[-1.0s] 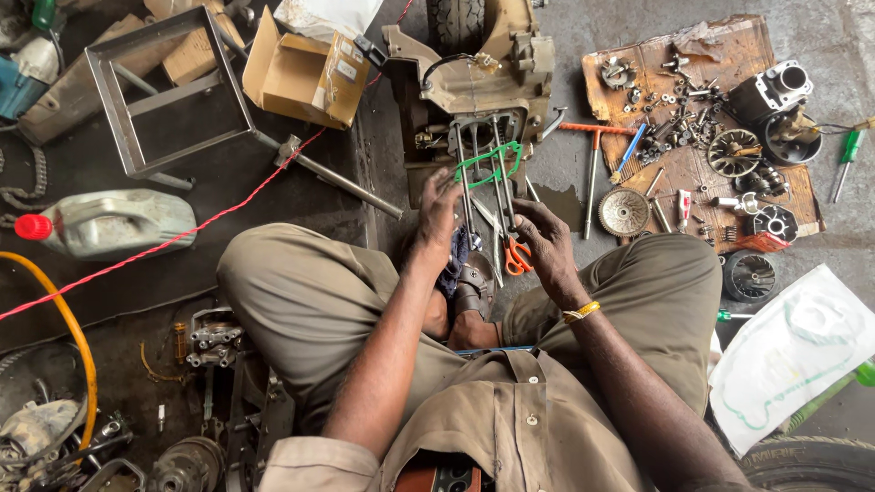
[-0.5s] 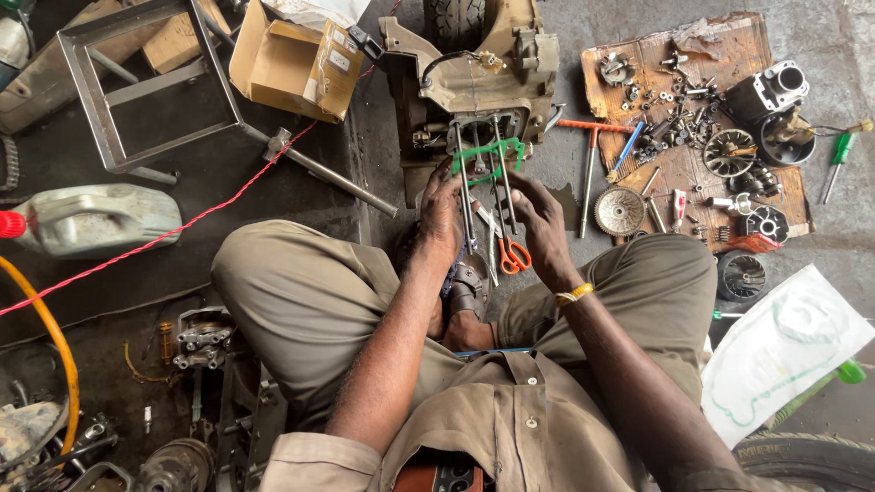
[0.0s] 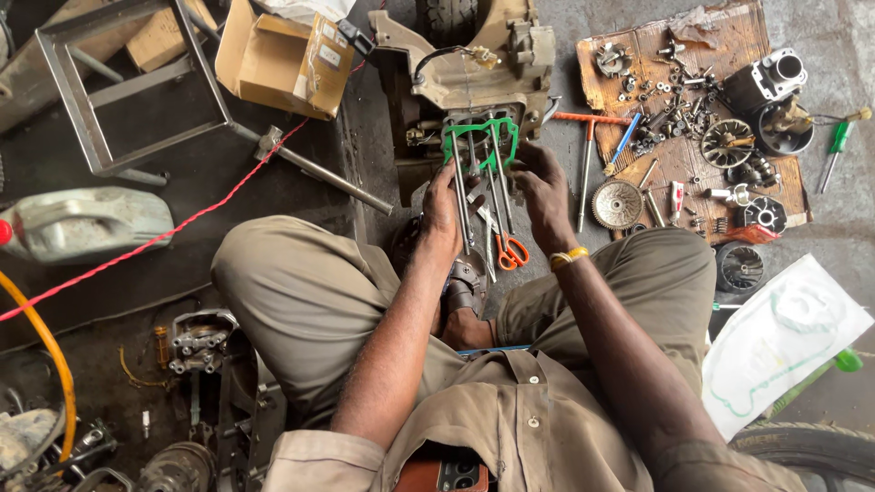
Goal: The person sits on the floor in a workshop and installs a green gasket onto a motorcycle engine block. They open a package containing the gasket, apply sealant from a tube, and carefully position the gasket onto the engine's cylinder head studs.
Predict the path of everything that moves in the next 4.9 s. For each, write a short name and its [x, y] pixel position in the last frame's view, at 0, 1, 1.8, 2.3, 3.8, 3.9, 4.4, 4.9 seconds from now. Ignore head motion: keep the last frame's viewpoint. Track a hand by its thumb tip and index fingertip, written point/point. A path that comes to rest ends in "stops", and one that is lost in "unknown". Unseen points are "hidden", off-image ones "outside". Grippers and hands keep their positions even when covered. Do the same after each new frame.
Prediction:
metal timing chain: hidden [496, 150] [505, 150] [511, 150] [525, 138] [530, 143] [498, 157] [498, 157]
left hand: [451, 161]/[466, 161] [453, 166]/[471, 163] [451, 155]/[486, 158] [458, 157]/[489, 145] [471, 152]/[489, 153] [468, 155]/[487, 153] [448, 149]/[478, 144] [449, 152]/[478, 146]
right hand: [517, 174]/[518, 145] [520, 163]/[527, 144] [503, 161]/[507, 124] [515, 145]/[529, 128] [578, 149]/[581, 133] [601, 183]/[598, 169] [530, 203]/[529, 169] [503, 178]/[511, 136]

